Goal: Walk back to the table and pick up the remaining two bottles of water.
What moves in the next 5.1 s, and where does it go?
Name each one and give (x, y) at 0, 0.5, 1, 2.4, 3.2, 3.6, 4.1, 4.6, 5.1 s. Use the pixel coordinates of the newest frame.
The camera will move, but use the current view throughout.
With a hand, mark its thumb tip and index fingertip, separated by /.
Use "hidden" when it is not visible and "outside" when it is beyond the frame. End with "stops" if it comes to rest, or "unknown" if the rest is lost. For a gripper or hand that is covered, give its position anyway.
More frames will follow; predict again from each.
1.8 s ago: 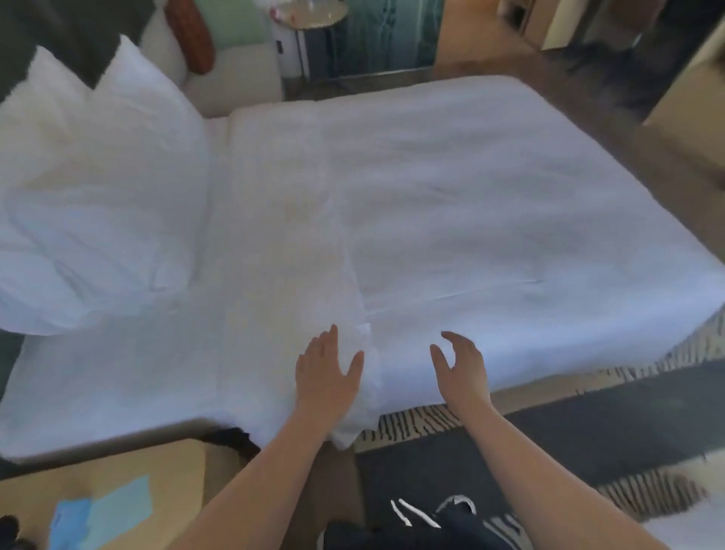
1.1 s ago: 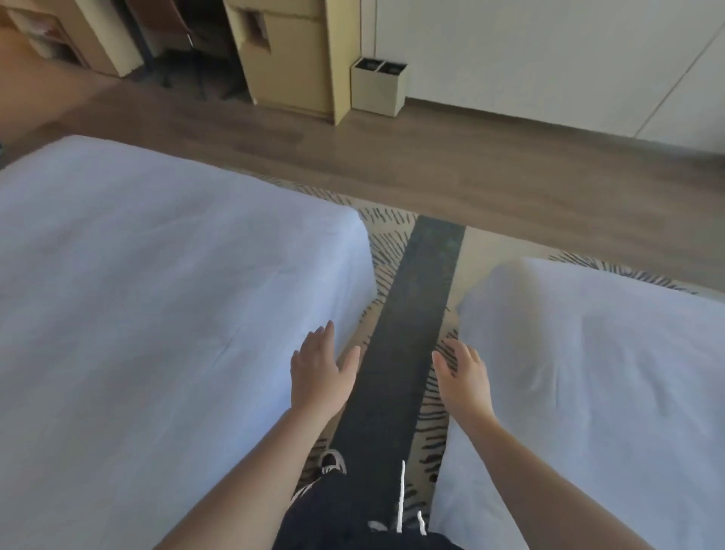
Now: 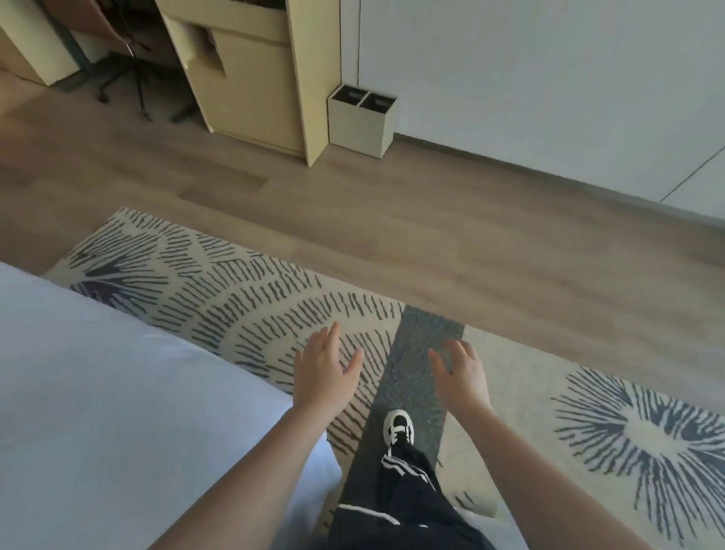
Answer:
left hand: (359, 345)/(336, 319) (321, 204)/(295, 197) (211, 122)/(189, 122) (72, 2)/(54, 3) outside outside outside outside outside
right hand: (432, 349)/(440, 339) (370, 200)/(371, 199) (260, 119)/(263, 122) (103, 10)/(108, 16) outside outside outside outside outside

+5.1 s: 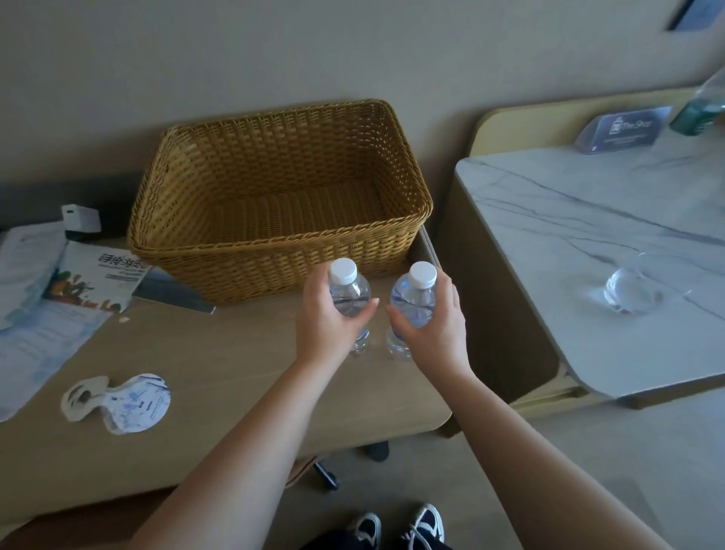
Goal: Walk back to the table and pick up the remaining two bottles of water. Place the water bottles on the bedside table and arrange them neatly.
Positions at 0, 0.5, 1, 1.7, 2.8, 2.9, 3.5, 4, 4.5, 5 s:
clear water bottle with blue label: (349, 302) (459, 348) outside outside outside hidden hidden hidden hidden hidden
clear water bottle with blue label: (412, 307) (536, 391) outside outside hidden hidden hidden hidden hidden hidden
left hand: (375, 299)/(340, 267) (498, 361)/(471, 314) outside outside unknown
right hand: (386, 308)/(423, 267) (519, 370)/(570, 362) outside outside unknown

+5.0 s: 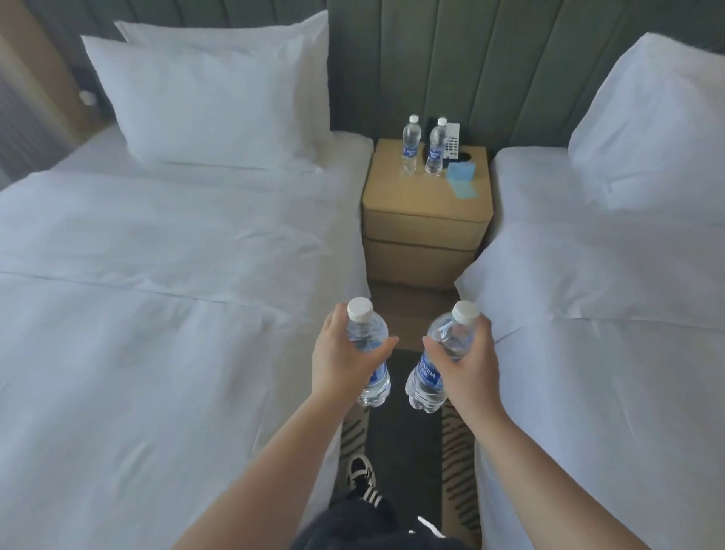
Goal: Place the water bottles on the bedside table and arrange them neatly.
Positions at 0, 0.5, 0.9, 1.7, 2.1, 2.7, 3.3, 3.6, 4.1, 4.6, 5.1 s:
clear water bottle with blue label: (367, 349) (389, 204) (420, 150) (415, 141) (416, 152) stops
clear water bottle with blue label: (443, 355) (450, 210) (466, 152) (444, 146) (440, 151) stops
clear water bottle with blue label: (410, 144) (410, 144) (410, 144) (410, 144) (410, 144) (410, 144) (413, 138) (410, 140) (399, 127) (402, 117) (402, 112)
clear water bottle with blue label: (436, 146) (436, 146) (436, 146) (436, 146) (436, 146) (436, 146) (438, 144) (434, 142) (418, 134) (418, 117) (419, 112)
left hand: (394, 338)/(362, 318) (407, 199)/(388, 183) (435, 146)/(418, 134) (426, 145)/(417, 133) (426, 157)/(418, 144) (428, 138)/(413, 137) (425, 132)/(410, 125) (418, 137)/(410, 127) (405, 126)/(400, 118) (408, 117)/(400, 108) (407, 112)/(398, 103)
right hand: (424, 339)/(457, 310) (439, 196)/(462, 182) (455, 142)/(471, 131) (433, 144)/(447, 137) (428, 153)/(440, 142) (431, 134)/(445, 136) (426, 137)/(440, 130) (425, 137)/(434, 129) (412, 131)/(417, 123) (414, 116)/(419, 107) (414, 112)/(421, 101)

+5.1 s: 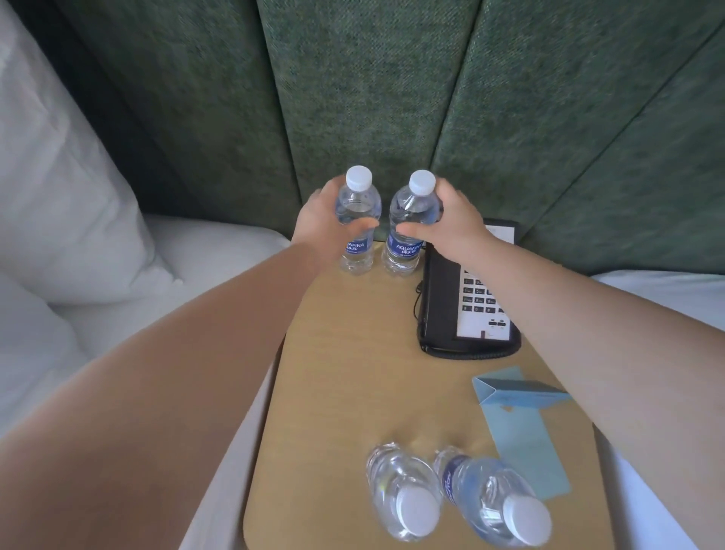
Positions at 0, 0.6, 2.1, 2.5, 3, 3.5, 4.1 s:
clear water bottle with blue label: (402, 491) (402, 491) (339, 308) (343, 308) (350, 287) (359, 261) (361, 260)
clear water bottle with blue label: (492, 497) (492, 497) (401, 316) (399, 311) (408, 289) (409, 261) (410, 269)
left hand: (374, 221)/(347, 178) (376, 515)/(376, 391) (352, 312)/(329, 251) (367, 309)/(324, 270) (362, 290)/(346, 251) (372, 263)/(357, 227) (372, 263)/(347, 239)
right hand: (396, 225)/(418, 181) (549, 493)/(512, 397) (398, 342)/(411, 249) (389, 315)/(393, 267) (402, 285)/(405, 249) (406, 253)/(421, 218) (406, 261)/(420, 226)

